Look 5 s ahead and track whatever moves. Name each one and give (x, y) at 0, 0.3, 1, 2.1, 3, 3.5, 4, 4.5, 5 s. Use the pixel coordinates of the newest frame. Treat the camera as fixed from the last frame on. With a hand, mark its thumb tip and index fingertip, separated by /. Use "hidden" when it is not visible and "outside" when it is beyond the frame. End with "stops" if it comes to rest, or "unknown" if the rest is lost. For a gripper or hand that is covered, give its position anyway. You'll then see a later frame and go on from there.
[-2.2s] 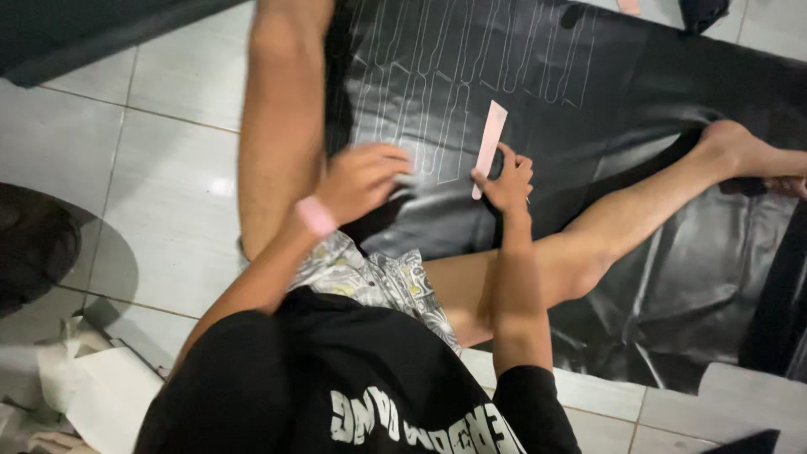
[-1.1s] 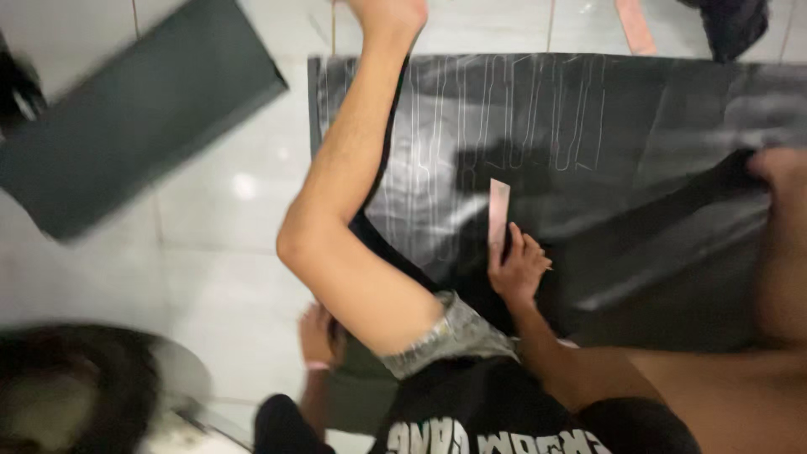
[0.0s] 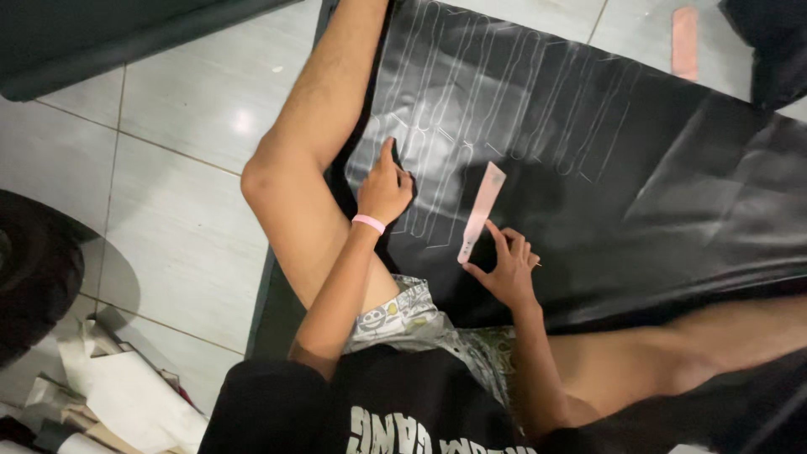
pink strap-shaped template: (482, 209) (479, 211) (478, 214) (475, 199) (476, 191) (473, 193) (473, 190) (473, 198) (472, 197)
thin marking pen: (538, 264) (533, 263) (534, 269) (537, 257) hidden hidden (494, 161) (468, 239) (464, 259)
left hand: (405, 175)/(386, 135) (397, 164)/(395, 116) (459, 189)/(460, 156) (454, 252)/(469, 188) (452, 239)/(471, 218) (447, 244)/(478, 217) (479, 225)/(483, 207) (448, 246)/(465, 204) (449, 245)/(467, 197)
right hand: (467, 267)/(489, 224) (463, 268)/(487, 225) (460, 272)/(485, 228) (458, 258)/(482, 214) (462, 252)/(455, 246) (476, 210)/(469, 205) (515, 168)/(497, 159) (482, 260)/(470, 239) (478, 272)/(470, 261)

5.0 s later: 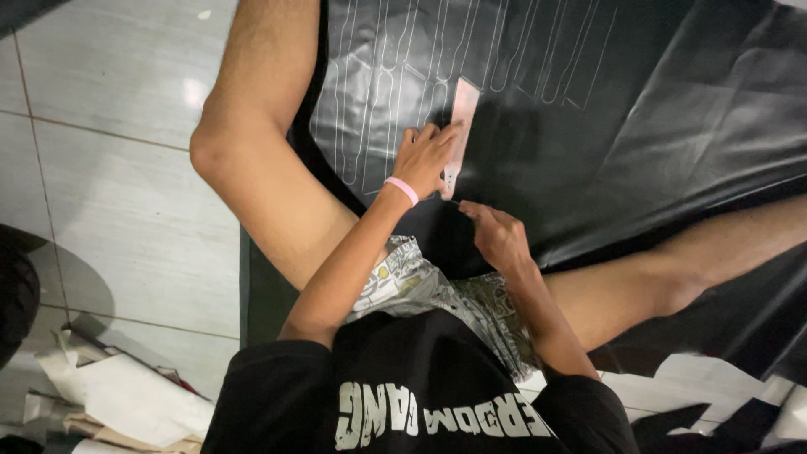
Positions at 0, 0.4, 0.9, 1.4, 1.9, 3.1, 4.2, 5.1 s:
pink strap-shaped template: (460, 136) (459, 135) (443, 115) (492, 151) (480, 154) (482, 154) (479, 152) (482, 158)
thin marking pen: (459, 203) (461, 187) (495, 172) (526, 185) (555, 197) (556, 196) hidden (490, 201)
left hand: (442, 190)/(455, 136) (440, 189)/(456, 134) (447, 167)/(446, 139) (474, 177)/(484, 179) (464, 193)/(479, 132) (466, 200)/(479, 134) (459, 187)/(482, 156) (464, 184)/(472, 161)
right hand: (474, 214)/(466, 204) (478, 197)/(471, 189) (515, 186)/(507, 183) (526, 190)/(532, 176) (476, 209)/(491, 164) (476, 208)/(492, 164) (492, 177)/(483, 169) (503, 222)/(493, 205)

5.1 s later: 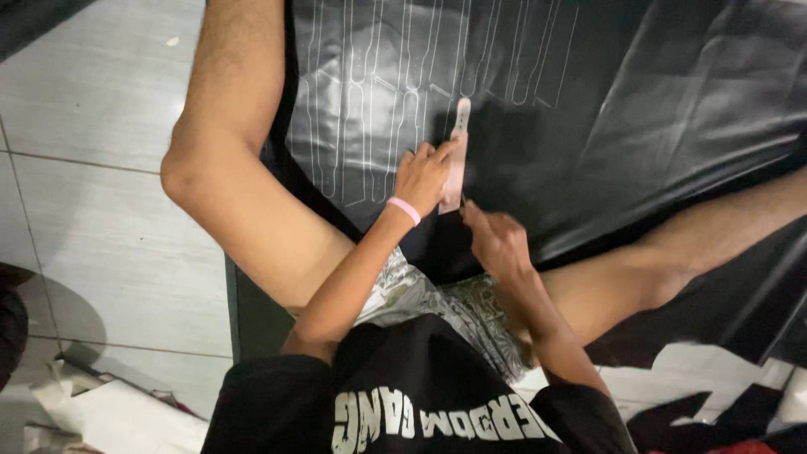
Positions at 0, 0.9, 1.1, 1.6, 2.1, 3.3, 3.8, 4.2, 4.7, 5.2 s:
pink strap-shaped template: (456, 159) (452, 166) (449, 165) (448, 159) (450, 157) hidden (469, 139) (469, 140) (461, 133) (462, 133)
thin marking pen: (465, 201) (472, 193) (482, 162) (466, 134) (467, 125) hidden hidden (543, 185) (538, 177) (540, 177)
left hand: (442, 186)/(447, 162) (443, 210)/(441, 185) (435, 198)/(446, 181) (437, 198)/(459, 174) (439, 197)/(459, 172) (445, 149)/(442, 133) (456, 138)/(468, 137) (435, 166)/(430, 134) (450, 186)/(451, 132) (454, 189)/(455, 130)
right hand: (480, 220)/(468, 204) (488, 209)/(481, 197) (497, 179)/(490, 173) (481, 144)/(476, 133) (484, 130)/(479, 125) (492, 76)/(483, 72) (600, 120)/(587, 122) (464, 198)/(481, 149) (458, 194)/(471, 145) (457, 194)/(471, 145)

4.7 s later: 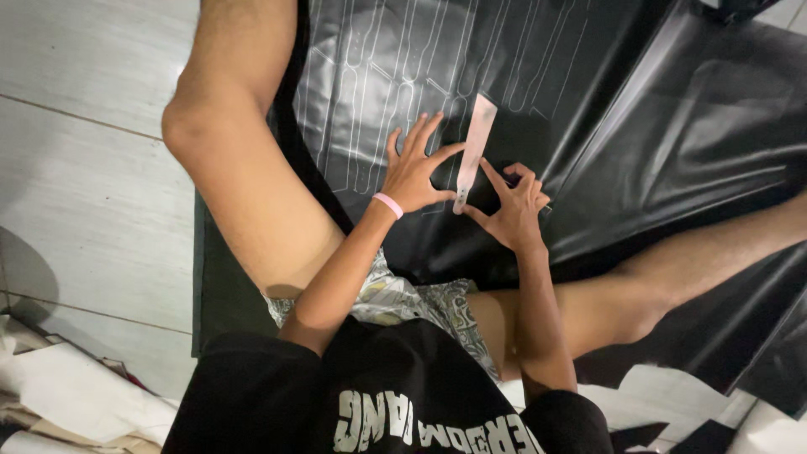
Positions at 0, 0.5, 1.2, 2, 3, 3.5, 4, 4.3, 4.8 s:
thin marking pen: (549, 207) (550, 207) hidden hidden (468, 210) (474, 205) (472, 193) hidden hidden
left hand: (455, 202)/(464, 147) (459, 206)/(468, 145) (462, 201)/(491, 169) (458, 202)/(487, 173) (456, 204)/(471, 155) (458, 204)/(471, 154) (454, 201)/(472, 155) (454, 199)/(482, 161) (465, 195)/(483, 158)
right hand: (462, 212)/(483, 163) (461, 212)/(483, 163) (502, 174)/(496, 158) (503, 142)/(486, 132) (487, 230)/(476, 212) (492, 224)/(481, 210) (497, 209)/(484, 197) (517, 185)/(506, 182) (685, 142)/(734, 123)

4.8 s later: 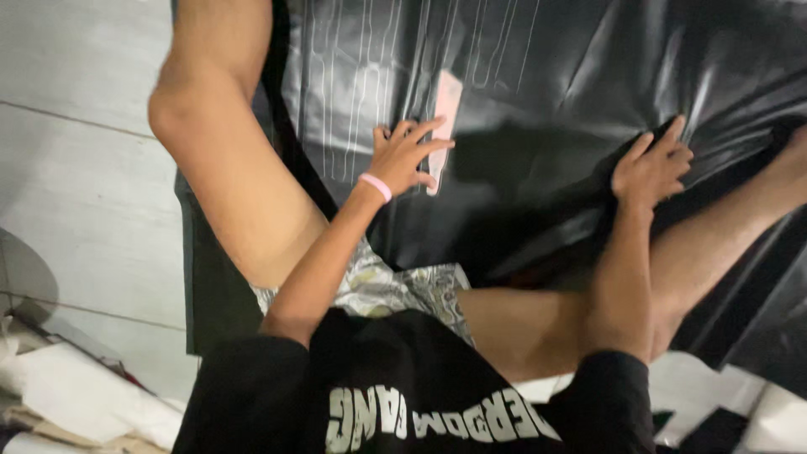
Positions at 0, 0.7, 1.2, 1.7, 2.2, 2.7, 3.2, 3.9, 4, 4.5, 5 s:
pink strap-shaped template: (441, 131) (481, 150) (473, 152) stops
left hand: (434, 187)/(449, 149) (461, 159)/(478, 154) (362, 74)/(320, 48) (452, 178)/(455, 130) (454, 192)/(463, 149) (454, 196)/(462, 149) (472, 200)/(485, 172) (461, 185)/(490, 157) (476, 180)/(489, 156) (456, 187)/(464, 159) (455, 189)/(470, 143)
right hand: (649, 122)/(697, 100) (498, 195)/(518, 151) (463, 198)/(485, 147) (458, 208)/(482, 152) (467, 212)/(487, 157) (467, 210)/(487, 155) (476, 204)/(466, 184) (508, 89)/(502, 87) (520, 93)/(507, 85) (496, 222)/(484, 208) (509, 202)/(500, 195)

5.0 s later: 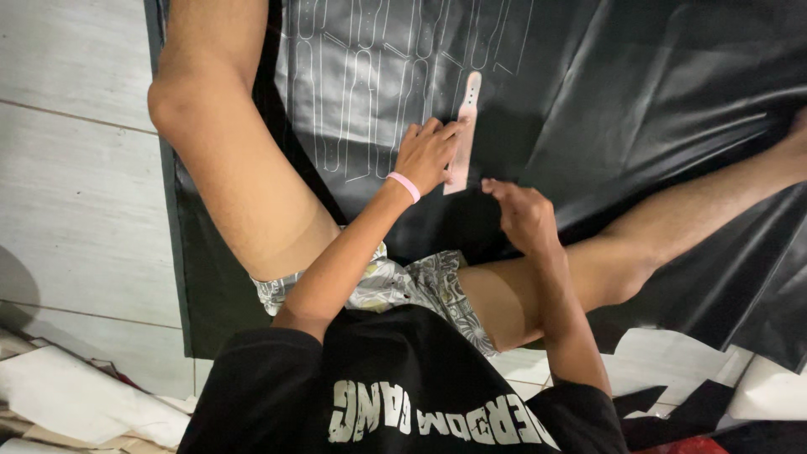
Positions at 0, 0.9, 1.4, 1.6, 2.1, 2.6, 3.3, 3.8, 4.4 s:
pink strap-shaped template: (463, 136) (464, 133) (464, 132) (465, 132) (488, 136) (506, 135) (502, 136) (498, 126) (497, 124)
thin marking pen: hidden (484, 95) (485, 89) (494, 86) (542, 136) (580, 176) (572, 181) (570, 172) (572, 170)
left hand: (445, 180)/(459, 133) (449, 178)/(473, 144) (450, 172)/(474, 142) (451, 175)/(472, 144) (480, 146)/(491, 148) (482, 120)/(474, 64) (489, 144)/(493, 96) (480, 169)/(488, 117) (482, 170)/(491, 115)
right hand: (500, 192)/(491, 186) (503, 94)/(495, 91) (502, 86)/(496, 84) (517, 87)/(505, 82) (606, 129)/(598, 126) (499, 184)/(525, 132) (487, 201)/(516, 135) (486, 194)/(511, 130) (484, 195)/(509, 130)

